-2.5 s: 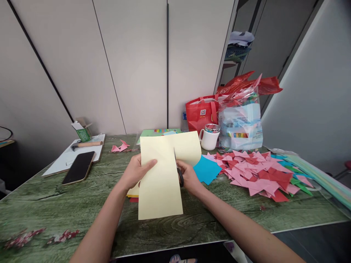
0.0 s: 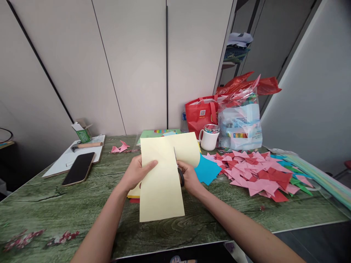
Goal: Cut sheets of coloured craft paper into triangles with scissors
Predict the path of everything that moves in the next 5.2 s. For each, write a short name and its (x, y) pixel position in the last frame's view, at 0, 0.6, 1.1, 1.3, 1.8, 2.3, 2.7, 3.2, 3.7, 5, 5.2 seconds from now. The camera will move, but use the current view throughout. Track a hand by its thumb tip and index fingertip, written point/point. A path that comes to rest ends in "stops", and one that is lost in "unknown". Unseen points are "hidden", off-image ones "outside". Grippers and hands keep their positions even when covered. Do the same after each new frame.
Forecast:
pale yellow paper piece: (160, 179) (159, 175) (161, 184) (161, 184) (161, 184) (161, 185) (161, 185) (161, 185) (161, 189) stops

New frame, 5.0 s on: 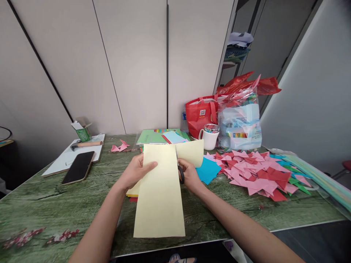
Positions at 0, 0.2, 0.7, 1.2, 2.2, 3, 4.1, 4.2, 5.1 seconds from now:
black-handled scissors: (179, 169) (179, 168) (180, 168) (180, 168) (183, 163) (200, 152) (196, 158) (187, 165) (172, 176)
pale yellow paper piece: (160, 188) (160, 188) (159, 190) (159, 190) (159, 172) (186, 154) (198, 167) (202, 167) (202, 167)
pale yellow paper piece: hidden hidden (192, 155) (192, 155) (175, 157) (171, 174) (178, 186) (178, 186) (181, 192)
creased pale yellow paper sheet: (133, 190) (133, 190) (133, 190) (133, 190) (133, 190) (133, 190) (133, 190) (133, 190) (148, 169)
left hand: (158, 163)/(159, 160) (158, 164)/(159, 160) (159, 165)/(160, 161) (159, 165)/(160, 161) (150, 156)/(152, 156) (155, 169)/(154, 160) (162, 178)/(149, 158) (161, 178)/(149, 158) (157, 176)/(146, 155)
right hand: (171, 171)/(169, 166) (170, 170)/(170, 167) (170, 171)/(169, 162) (171, 171)/(170, 165) (174, 165)/(174, 163) (195, 152)/(196, 149) (198, 160)/(195, 155) (187, 167)/(180, 163) (177, 174)/(169, 175)

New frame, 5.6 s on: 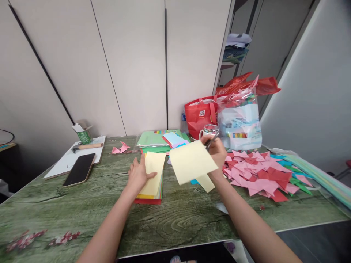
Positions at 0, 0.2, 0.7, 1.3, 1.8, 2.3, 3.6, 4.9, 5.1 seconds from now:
black-handled scissors: (210, 141) (214, 142) (204, 151) (176, 170) (185, 160) (184, 161) (203, 149) (171, 176) (172, 174)
pale yellow paper piece: (192, 161) (198, 159) (198, 167) (203, 172) stops
creased pale yellow paper sheet: (152, 173) (152, 173) (153, 173) (153, 172) (158, 158) (165, 163) (167, 147) (148, 129) (153, 128)
left hand: (155, 172)/(144, 155) (159, 173)/(145, 155) (160, 180)/(147, 158) (153, 175)/(147, 155) (153, 157)/(155, 152) (158, 162)/(163, 155) (155, 160)/(157, 157) (146, 152)/(148, 153) (150, 154)/(152, 155)
right hand: (200, 144)/(204, 138) (208, 141)/(210, 135) (209, 154)/(207, 148) (166, 176)/(167, 167) (180, 155)/(178, 154) (176, 160)/(170, 158) (192, 149)/(196, 144) (164, 183)/(162, 176) (166, 180)/(162, 173)

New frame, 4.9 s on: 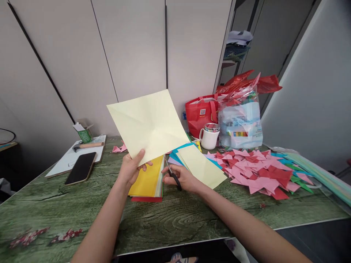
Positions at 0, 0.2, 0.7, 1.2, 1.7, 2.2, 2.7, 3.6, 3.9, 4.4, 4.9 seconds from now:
creased pale yellow paper sheet: (149, 127) (154, 126) (157, 127) stops
left hand: (147, 151)/(148, 151) (151, 152)/(153, 153) stops

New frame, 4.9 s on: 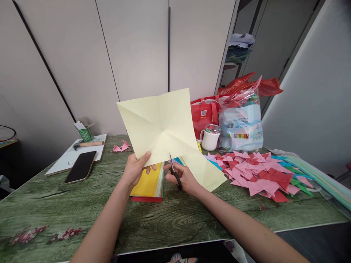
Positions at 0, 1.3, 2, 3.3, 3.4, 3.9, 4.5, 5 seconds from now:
creased pale yellow paper sheet: (160, 127) (163, 129) (163, 129) (167, 131) (167, 131) (166, 129) stops
left hand: (154, 154)/(156, 154) (154, 155)/(156, 158) (155, 155)/(156, 158) (157, 157)/(158, 162) stops
right hand: (166, 179)/(166, 171) (166, 176)/(166, 170) (167, 176)/(166, 171) (167, 176)/(171, 172) (167, 176)/(170, 172) (167, 175)/(172, 172) stops

